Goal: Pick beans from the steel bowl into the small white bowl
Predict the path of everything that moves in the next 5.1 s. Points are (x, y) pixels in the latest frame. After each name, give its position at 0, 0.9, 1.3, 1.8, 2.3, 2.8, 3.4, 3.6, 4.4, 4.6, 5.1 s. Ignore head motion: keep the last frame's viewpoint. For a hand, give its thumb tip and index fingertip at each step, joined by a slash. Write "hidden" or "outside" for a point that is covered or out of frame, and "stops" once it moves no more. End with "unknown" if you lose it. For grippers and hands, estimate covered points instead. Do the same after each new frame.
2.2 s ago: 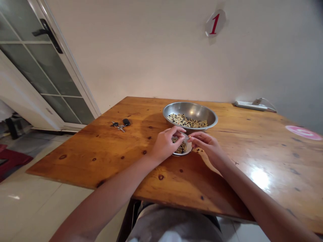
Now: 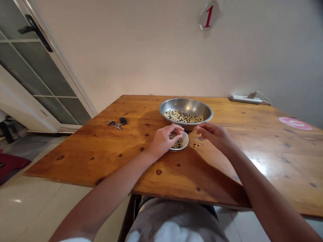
left hand: (182, 137)/(183, 131) (180, 134)/(181, 135) (181, 134)/(182, 134) (181, 132)/(183, 129) (183, 136)/(185, 127) (186, 140)/(186, 127) (188, 142)/(187, 127) (188, 142)/(187, 127) (188, 142)/(186, 125) (188, 142)/(188, 131) (185, 137)/(182, 137)
right hand: (196, 130)/(194, 132) (197, 144)/(194, 147) (198, 145)/(193, 146) (196, 140)/(193, 141) (192, 135)/(190, 135) (190, 137)/(189, 136) (188, 140)/(188, 136) (189, 140)/(188, 137) (188, 138)/(187, 138) (188, 138)/(188, 138) (196, 141)/(193, 141)

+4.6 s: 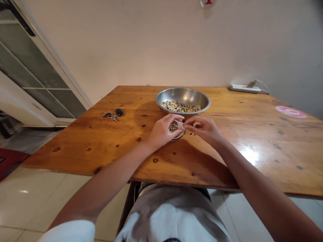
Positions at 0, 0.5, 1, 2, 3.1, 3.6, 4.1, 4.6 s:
left hand: (184, 131)/(184, 120) (181, 126)/(178, 126) (181, 126)/(181, 126) (181, 128)/(182, 127) (181, 129)/(182, 129) (180, 129)/(182, 124) (181, 129)/(181, 128) (182, 129)/(182, 128)
right hand: (184, 127)/(183, 127) (192, 131)/(189, 131) (188, 128)/(187, 128) (186, 126)/(185, 128) stops

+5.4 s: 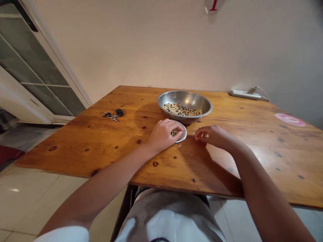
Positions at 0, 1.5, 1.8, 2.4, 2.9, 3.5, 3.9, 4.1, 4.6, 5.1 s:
left hand: (181, 132)/(182, 133) (181, 132)/(180, 133) (181, 133)/(180, 133) (181, 133)/(180, 134) (181, 132)/(180, 133) (182, 132)/(180, 133) (183, 134)/(182, 131) (181, 131)/(180, 133) (176, 125)/(175, 125) (175, 125)/(174, 127)
right hand: (199, 138)/(196, 141) (187, 131)/(187, 129) (188, 131)/(187, 129) (188, 130)/(187, 128) (188, 131)/(187, 128) (187, 130)/(186, 130) (188, 129)/(187, 129) (187, 129)/(186, 129) (190, 101)/(190, 101) (177, 116)/(175, 115)

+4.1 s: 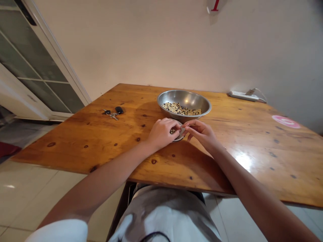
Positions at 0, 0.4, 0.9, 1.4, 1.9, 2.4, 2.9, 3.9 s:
large steel bowl of beans: (184, 106) (184, 106) (184, 106) (189, 103) (195, 99) (193, 99) (192, 99) (191, 100)
left hand: (179, 130)/(178, 131) (175, 123)/(174, 123) (174, 124)/(173, 125) (171, 120)/(171, 122) (170, 109)/(169, 111) (171, 110)/(171, 112) stops
right hand: (185, 128)/(184, 127) (189, 101)/(189, 101) (176, 115)/(174, 114) unknown

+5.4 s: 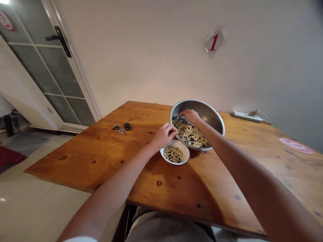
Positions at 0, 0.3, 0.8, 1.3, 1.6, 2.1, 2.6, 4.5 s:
left hand: (176, 132)/(176, 134) (175, 132)/(175, 133) (175, 132)/(175, 133) (175, 132)/(175, 133) (175, 132)/(175, 133) (174, 131)/(174, 133) (174, 131)/(174, 133) (169, 126)/(169, 127)
right hand: (178, 115)/(178, 115) (171, 120)/(170, 118) (185, 124)/(179, 126) (180, 130)/(175, 131) (188, 126)/(183, 126) (183, 132)/(183, 135) (182, 133)/(182, 139) unknown

